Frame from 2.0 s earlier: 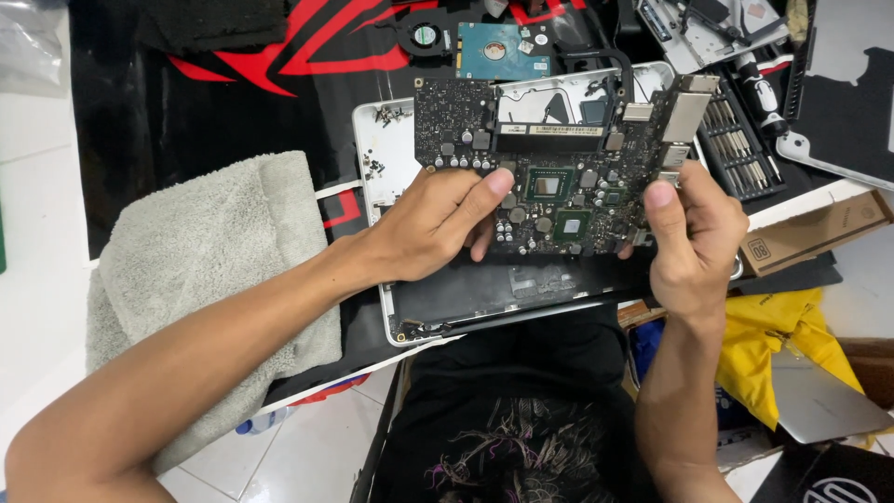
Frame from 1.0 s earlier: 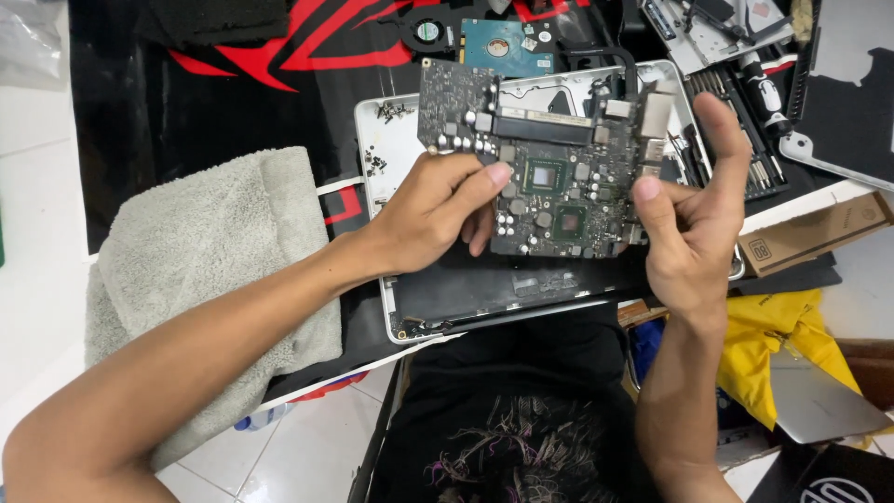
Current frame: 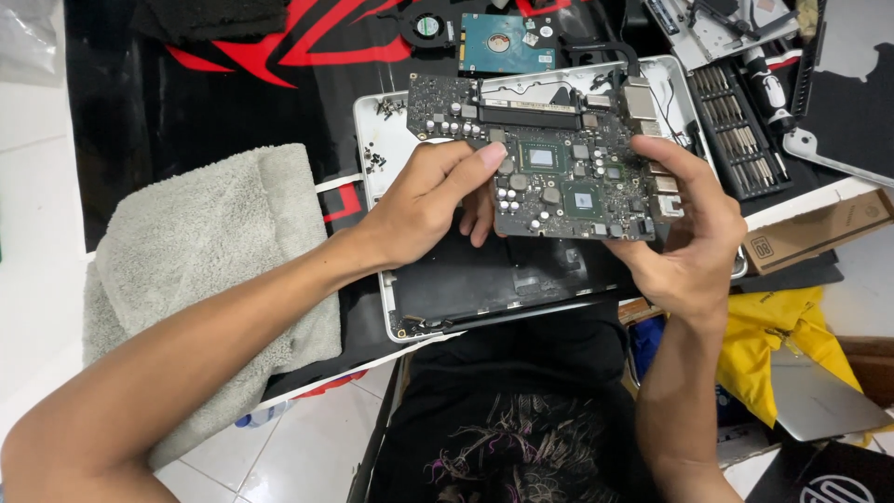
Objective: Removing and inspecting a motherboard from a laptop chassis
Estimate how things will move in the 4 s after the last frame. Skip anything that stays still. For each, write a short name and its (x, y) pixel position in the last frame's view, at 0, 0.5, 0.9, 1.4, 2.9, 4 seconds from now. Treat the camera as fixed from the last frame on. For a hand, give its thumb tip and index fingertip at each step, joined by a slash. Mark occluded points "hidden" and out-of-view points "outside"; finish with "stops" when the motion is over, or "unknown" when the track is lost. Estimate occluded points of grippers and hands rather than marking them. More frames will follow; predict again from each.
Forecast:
black laptop motherboard: (552, 151) (569, 153) (589, 156) (586, 172) (592, 228) (591, 228)
left hand: (502, 154)/(483, 222) (511, 169)/(472, 214) (537, 228)/(521, 210) (525, 194)/(531, 158) (534, 257)/(560, 228) (523, 212)/(562, 230)
right hand: (601, 220)/(643, 141) (654, 191)/(674, 154) (672, 177)/(750, 131) (671, 169)/(716, 129) (622, 250)/(623, 227) (635, 246)/(613, 233)

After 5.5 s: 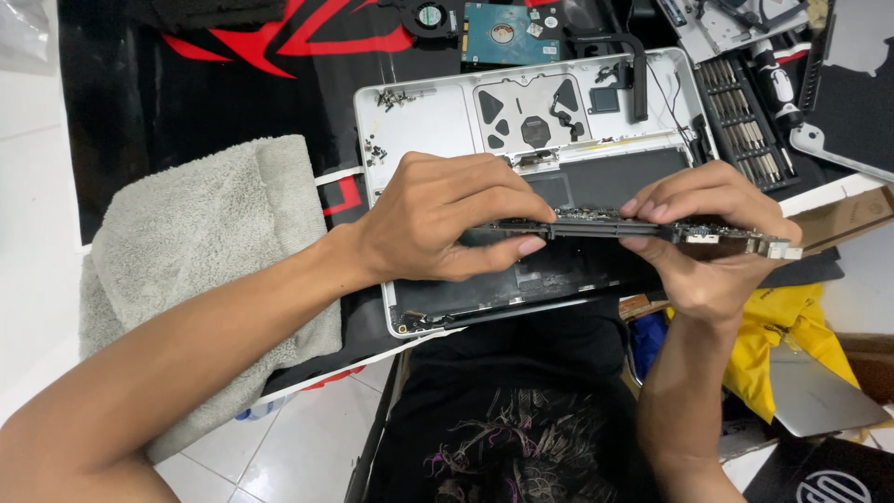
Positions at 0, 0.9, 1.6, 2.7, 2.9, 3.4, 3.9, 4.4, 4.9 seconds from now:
black laptop motherboard: (601, 224) (601, 229) (602, 232) (604, 231) (604, 231) (603, 223) (568, 183) (611, 182) (603, 171)
left hand: (543, 235)/(545, 215) (547, 239)/(542, 226) (551, 243)/(548, 233) (552, 241)/(547, 229) (550, 242)/(549, 230) (547, 224)/(544, 208) (486, 114)/(496, 105) (552, 221)/(533, 194) (551, 225)/(520, 239)
right hand: (617, 228)/(650, 217) (657, 254)/(667, 221) (663, 253)/(663, 236) (668, 253)/(679, 231) (662, 253)/(675, 232) (678, 235)/(687, 207) (626, 187)/(638, 173) (697, 161)/(690, 146) (699, 174)/(688, 133)

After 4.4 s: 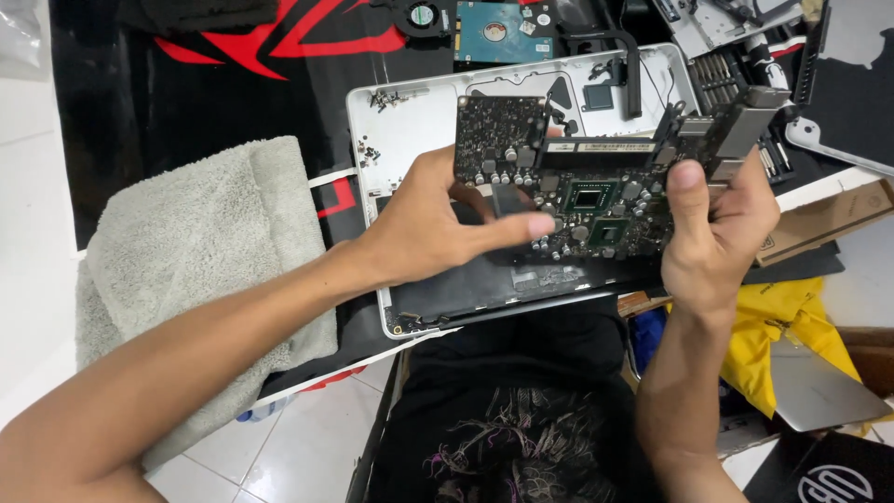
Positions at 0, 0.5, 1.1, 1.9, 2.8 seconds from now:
black laptop motherboard: (603, 182) (595, 171) (564, 132) (568, 133) (624, 119)
left hand: (544, 222)/(525, 195) (543, 226)/(514, 240) (508, 153)/(509, 148) (523, 173)/(510, 126) (537, 203)/(507, 213)
right hand: (689, 160)/(683, 144) (692, 172)/(681, 131) (630, 179)/(632, 208) (626, 181)/(637, 171) (647, 181)/(645, 184)

